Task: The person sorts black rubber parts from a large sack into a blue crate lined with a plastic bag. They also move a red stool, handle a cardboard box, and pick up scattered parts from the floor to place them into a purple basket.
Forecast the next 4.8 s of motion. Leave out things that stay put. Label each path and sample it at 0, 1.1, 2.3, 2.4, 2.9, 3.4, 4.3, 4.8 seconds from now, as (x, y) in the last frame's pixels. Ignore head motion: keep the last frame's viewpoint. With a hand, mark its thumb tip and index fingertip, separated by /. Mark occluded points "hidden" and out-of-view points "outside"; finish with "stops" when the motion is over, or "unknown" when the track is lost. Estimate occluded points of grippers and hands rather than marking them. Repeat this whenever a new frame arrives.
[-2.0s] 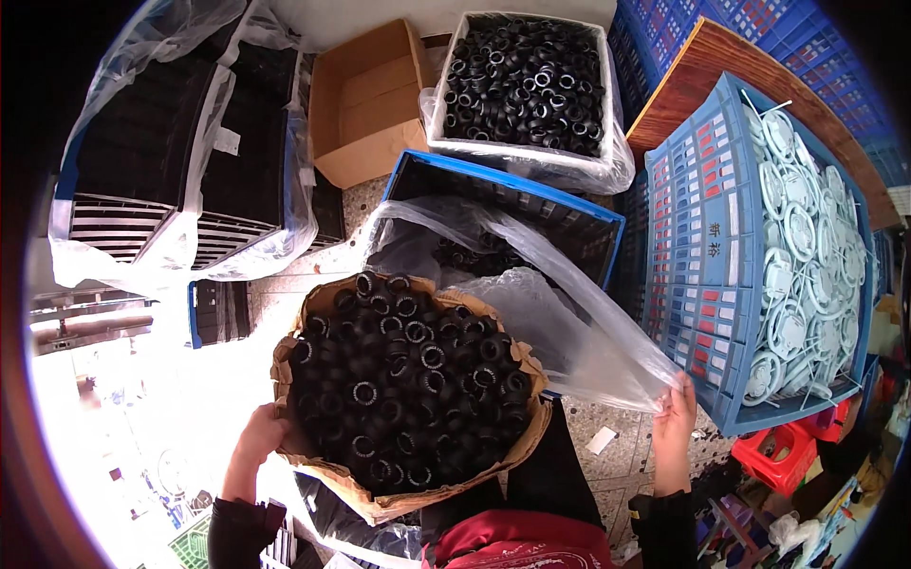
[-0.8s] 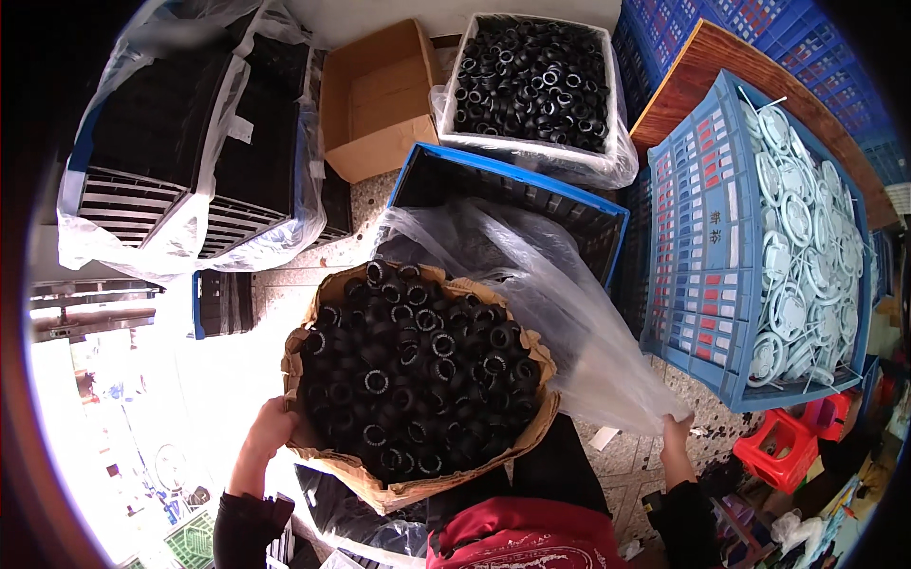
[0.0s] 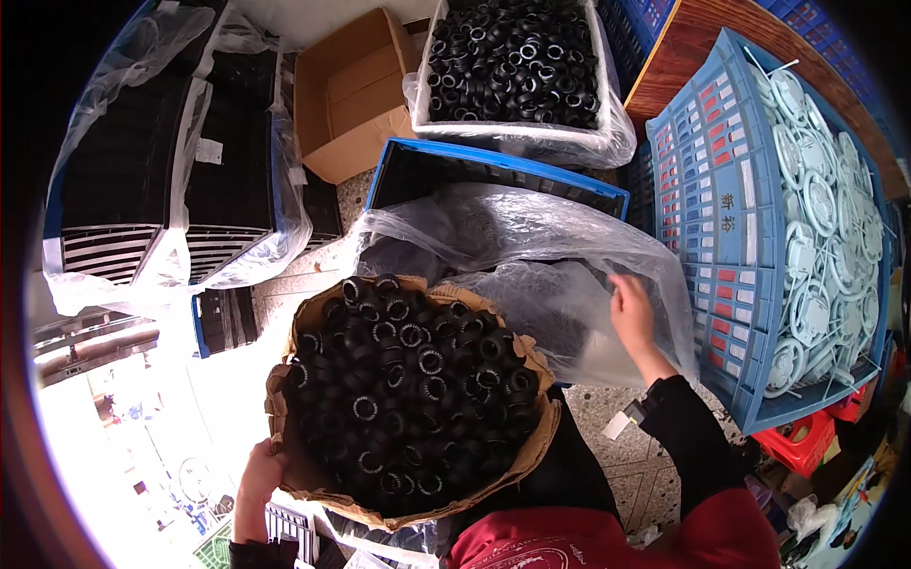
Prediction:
torn cardboard box: (413, 404) (412, 406) (417, 386) (419, 378) (416, 373) (416, 376) (410, 374) (407, 381)
clear plastic liner bag: (534, 277) (536, 288) (500, 259) (505, 247) (505, 251) (500, 254) (486, 246) (505, 232)
load of black rubber rings: (413, 395) (417, 393) (418, 376) (421, 366) (414, 359) (413, 362) (407, 359) (403, 361)
right hand: (617, 298)/(619, 278) (564, 402)/(547, 389) (600, 241)/(600, 236) (629, 197)/(628, 188) (627, 182)/(635, 184) (566, 236)/(565, 233) (545, 162)/(554, 148) (563, 215)/(568, 200)

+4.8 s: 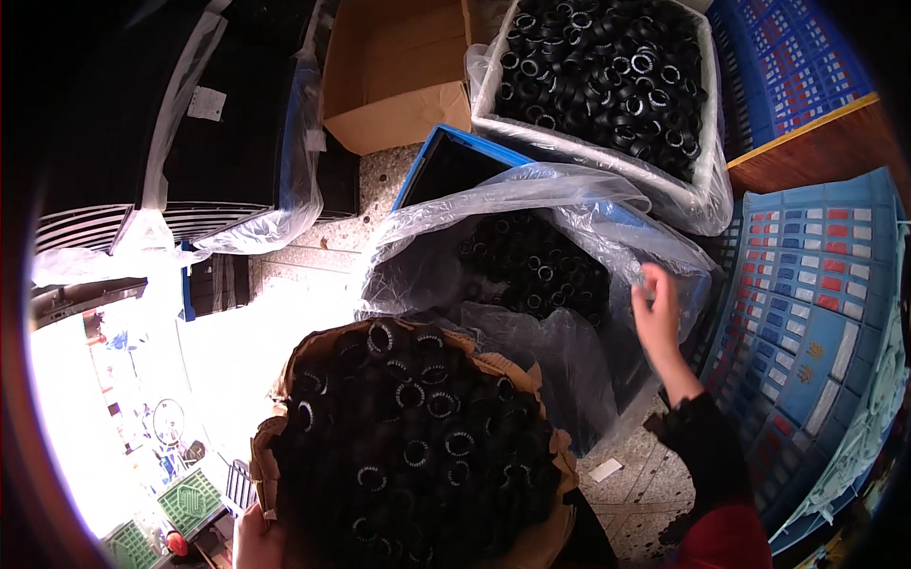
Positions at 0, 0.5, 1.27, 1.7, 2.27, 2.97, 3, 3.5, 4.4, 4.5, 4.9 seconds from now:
torn cardboard box: (413, 452) (427, 462) (429, 498) (441, 492) (444, 488) (454, 503) (452, 501) (448, 496) (443, 417) (447, 411) (465, 375)
clear plastic liner bag: (534, 284) (534, 284) (534, 284) (534, 284) (534, 284) (534, 284) (534, 284) (585, 282) (582, 273) (577, 263) (537, 196)
load of black rubber rings: (416, 448) (421, 425) (451, 370) (463, 361) (485, 333) (527, 304) (526, 301) (543, 286) stops
left hand: (276, 527)/(279, 510) (270, 471)/(273, 462) (295, 400)/(294, 387) (318, 367)/(320, 354) (346, 330)/(367, 319) (395, 302)/(408, 298) (395, 298)/(406, 295) (430, 245)/(417, 230) (442, 221)/(439, 216) (430, 186)/(431, 183) (332, 130)/(341, 125)
right hand: (638, 292)/(648, 274) (557, 512)/(537, 509) (586, 484)/(556, 489) (595, 476)/(563, 481) (603, 459)/(574, 458) (578, 509)/(592, 474) (573, 506)/(589, 471) (561, 472)/(571, 459) (596, 454)/(599, 439) (600, 433)/(599, 427) (664, 372)/(648, 379)

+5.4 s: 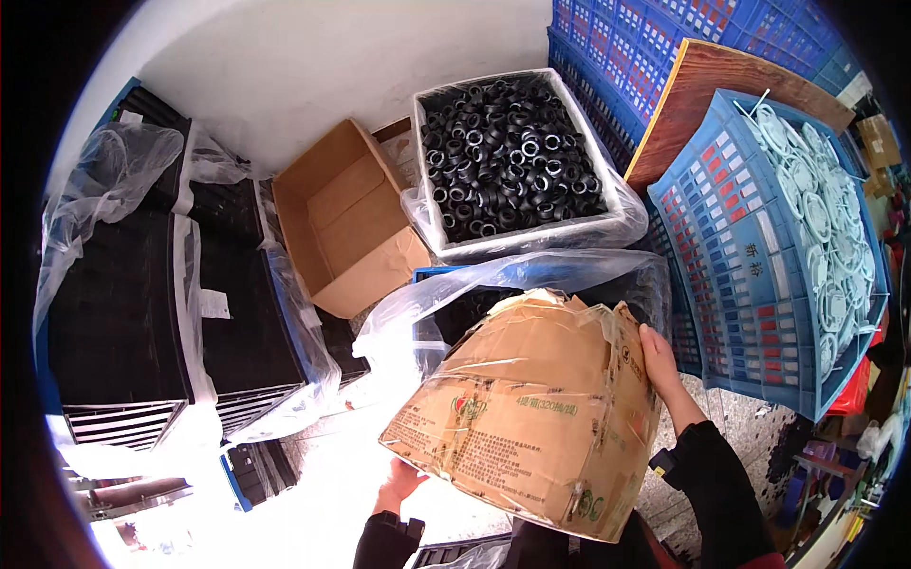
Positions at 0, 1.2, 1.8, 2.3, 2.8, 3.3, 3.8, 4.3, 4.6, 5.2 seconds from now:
torn cardboard box: (530, 413) (521, 390) hidden (874, 429) (790, 467) (734, 498) (724, 522) stops
left hand: (404, 449)/(422, 442) (303, 469)/(371, 435) unknown
right hand: (646, 330)/(637, 330) (731, 424)/(697, 394) unknown

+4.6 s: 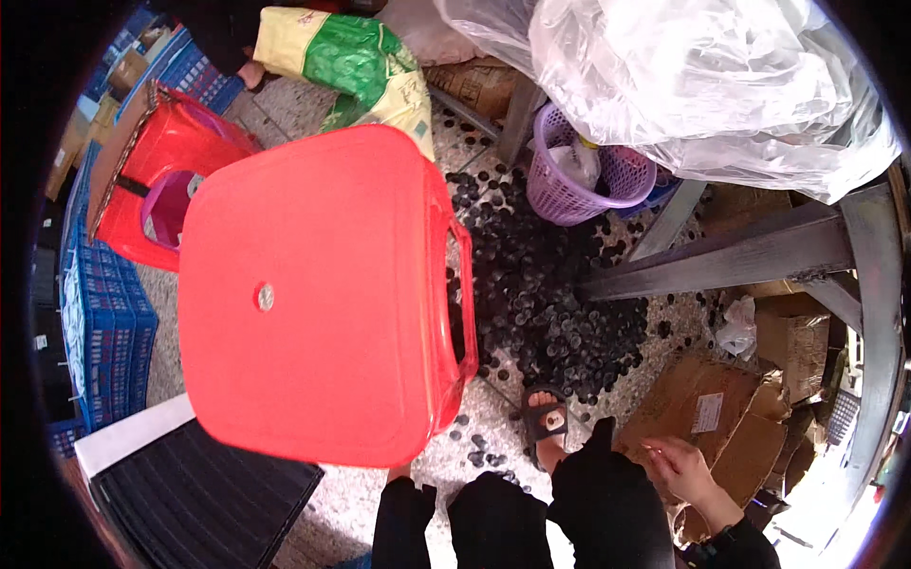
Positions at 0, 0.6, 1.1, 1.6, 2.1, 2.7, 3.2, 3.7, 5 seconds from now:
purple plastic basket: (587, 168) (561, 198) (576, 210) (566, 225) (566, 236) (571, 234) (569, 227) (589, 184) (814, 518)
left hand: (421, 439)/(406, 420) (353, 524)/(348, 517) (535, 246)/(508, 251) (526, 246)/(526, 251) (508, 260)/(509, 261) (512, 267)/(508, 262) (511, 245)/(510, 248) (553, 199)/(549, 207) (752, 503)/(744, 463)
right hand: (654, 456)/(648, 445) (573, 222)/(592, 186) (573, 272)/(578, 253) (580, 274)/(573, 253) (569, 216)/(577, 179) (553, 201)/(548, 184) (562, 195)/(568, 172) (637, 300)/(648, 254) outside

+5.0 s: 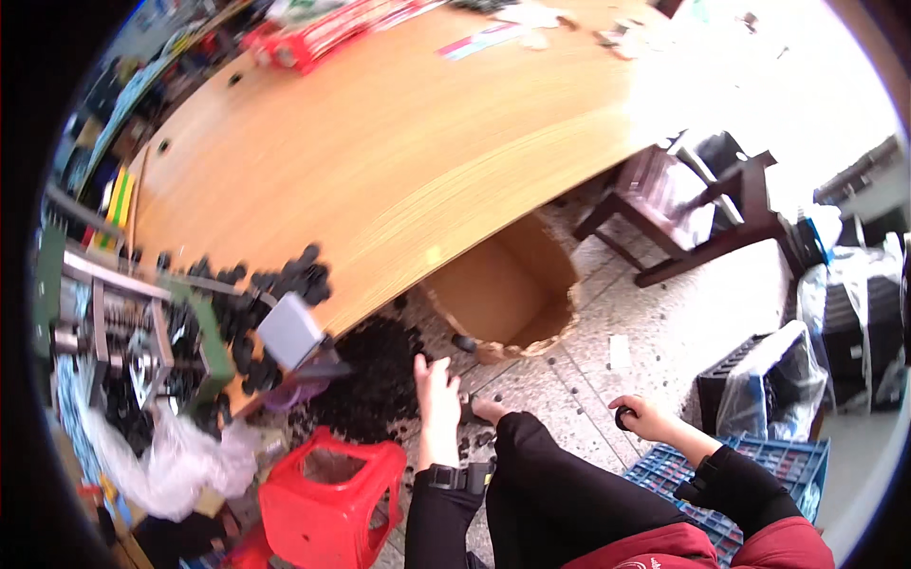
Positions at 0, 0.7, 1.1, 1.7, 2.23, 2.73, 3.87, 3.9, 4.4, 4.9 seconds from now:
single black rubber ring: (625, 417) (771, 345) (804, 275) (755, 229) (710, 231) hidden hidden hidden hidden hidden
left hand: (443, 368)/(426, 355) (668, 348)/(660, 348) (808, 274)/(798, 271) (758, 233)/(755, 231) (716, 234)/(707, 232) (687, 261)/(684, 265) (709, 240)/(688, 236) (714, 235)/(692, 231) (733, 214)/(718, 209) (709, 210)/(689, 219)
right hand: (622, 416)/(611, 407) (773, 341)/(767, 337) (809, 277)/(803, 275) (800, 312)/(796, 314) (805, 339)/(800, 344) (804, 325)/(799, 334) (801, 321)/(795, 329) stops

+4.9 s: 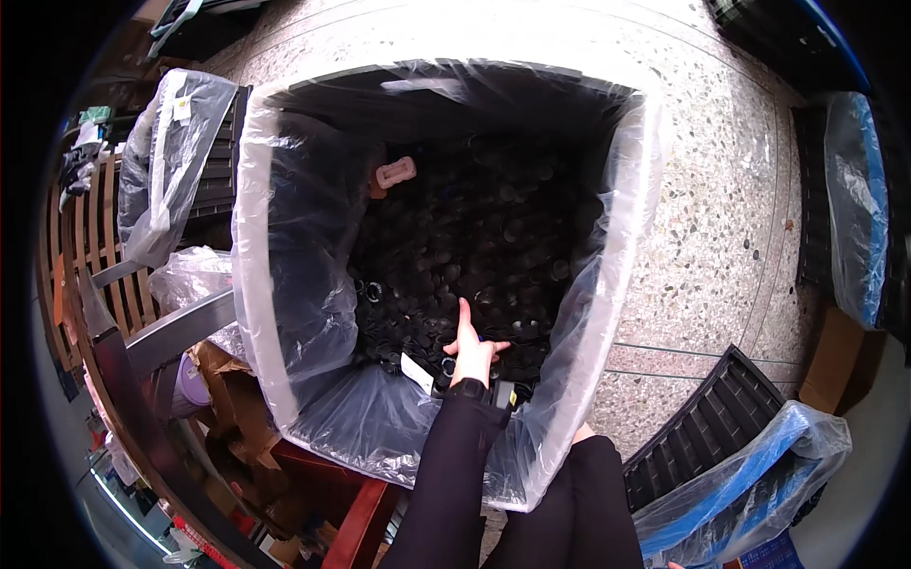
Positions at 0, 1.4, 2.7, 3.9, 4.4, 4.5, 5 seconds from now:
left hand: (466, 304)/(456, 333) (478, 381)/(482, 351) (421, 371)/(422, 350) (868, 397)/(860, 389) (843, 372)/(822, 356) (844, 359)/(822, 347) (839, 356)/(834, 356)
right hand: outside/(671, 564) outside outside outside outside outside outside

